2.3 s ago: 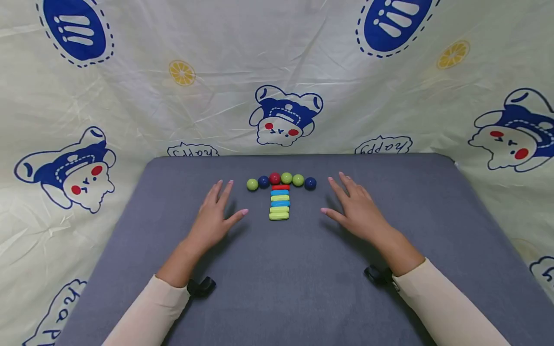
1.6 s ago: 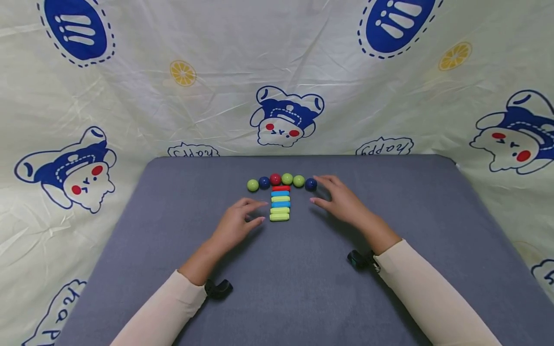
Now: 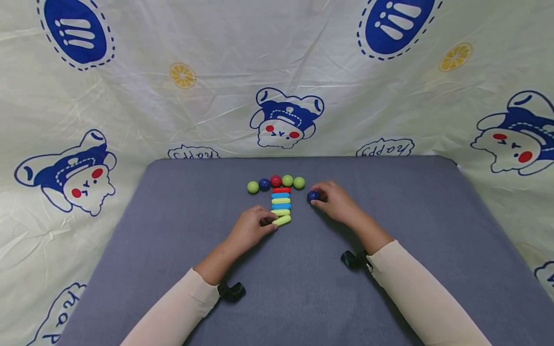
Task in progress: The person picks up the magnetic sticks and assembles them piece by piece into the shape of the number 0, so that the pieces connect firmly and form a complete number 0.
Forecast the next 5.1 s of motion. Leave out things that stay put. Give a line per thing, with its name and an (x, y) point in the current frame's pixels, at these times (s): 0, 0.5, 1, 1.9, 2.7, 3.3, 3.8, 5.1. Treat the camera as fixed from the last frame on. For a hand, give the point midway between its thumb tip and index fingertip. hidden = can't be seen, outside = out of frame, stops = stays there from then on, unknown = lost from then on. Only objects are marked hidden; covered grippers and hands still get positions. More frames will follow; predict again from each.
dark blue magnetic ball: (313, 197) (310, 209) (304, 218) (299, 223) stops
left hand: (288, 223) (287, 223) (288, 225) (289, 223) (286, 217) (269, 197) (263, 184) (263, 196)
right hand: (321, 196) (318, 207) (312, 217) (308, 221) stops

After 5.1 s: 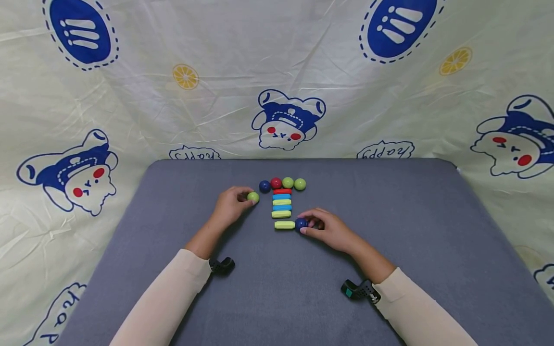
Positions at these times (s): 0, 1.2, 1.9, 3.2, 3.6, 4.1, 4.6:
green magnetic ball: (253, 198) (263, 223) (267, 225) stops
left hand: (264, 197) (275, 222) (278, 224) (282, 214) stops

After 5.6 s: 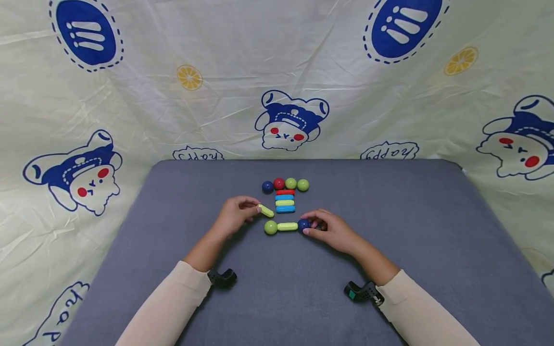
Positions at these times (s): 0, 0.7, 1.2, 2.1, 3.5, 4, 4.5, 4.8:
yellow-green magnetic stick: (266, 210) (257, 215) (259, 231) (269, 242) stops
left hand: (271, 207) (266, 205) (271, 219) (280, 223) stops
right hand: (311, 223) (312, 222) (312, 222) (313, 222) (312, 221) (317, 213) (320, 200) (320, 191)

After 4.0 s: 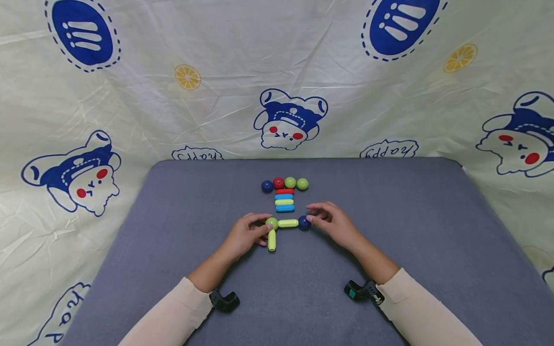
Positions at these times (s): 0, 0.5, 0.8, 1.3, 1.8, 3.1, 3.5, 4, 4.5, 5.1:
green magnetic ball: (302, 184) (302, 184) (302, 184) (302, 184) (302, 184) (303, 197) (298, 211) (284, 239) (277, 253) (273, 253)
right hand: (316, 212) (320, 199) (320, 190) (315, 184) (312, 183) (312, 195) (307, 210) (294, 237) (286, 251) (284, 252)

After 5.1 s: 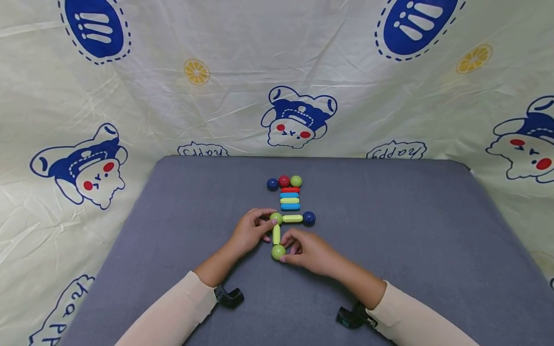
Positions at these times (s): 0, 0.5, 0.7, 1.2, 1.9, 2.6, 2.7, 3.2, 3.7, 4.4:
left hand: (286, 215) (286, 215) (287, 215) (287, 216) (288, 215) (284, 210) (285, 208) (294, 206) stops
right hand: (290, 251) (289, 251) (289, 250) (292, 244) (313, 215) stops

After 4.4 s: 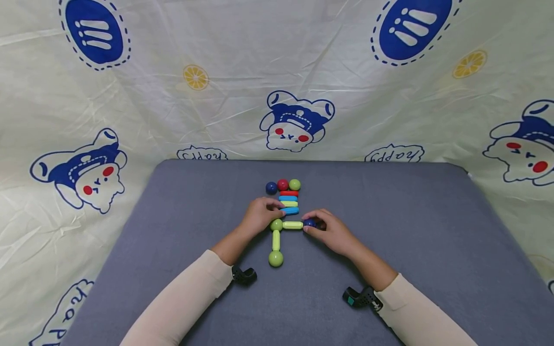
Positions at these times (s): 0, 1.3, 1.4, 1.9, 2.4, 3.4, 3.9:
dark blue magnetic ball: (309, 224) (311, 221) (311, 220) (309, 213) stops
yellow-green magnetic stick: (293, 225) (295, 222) (295, 220) (293, 214) stops
green magnetic ball: (276, 225) (279, 222) (279, 219) (278, 213) stops
yellow-green magnetic stick: (276, 240) (278, 237) (279, 235) (278, 228) stops
green magnetic ball: (275, 259) (278, 254) (278, 253) (277, 245) stops
light blue magnetic stick: (289, 210) (272, 212) (269, 215) (265, 236) (271, 266) (275, 263) (276, 263)
left hand: (294, 210) (279, 202) (278, 203) (276, 220) (283, 243) stops

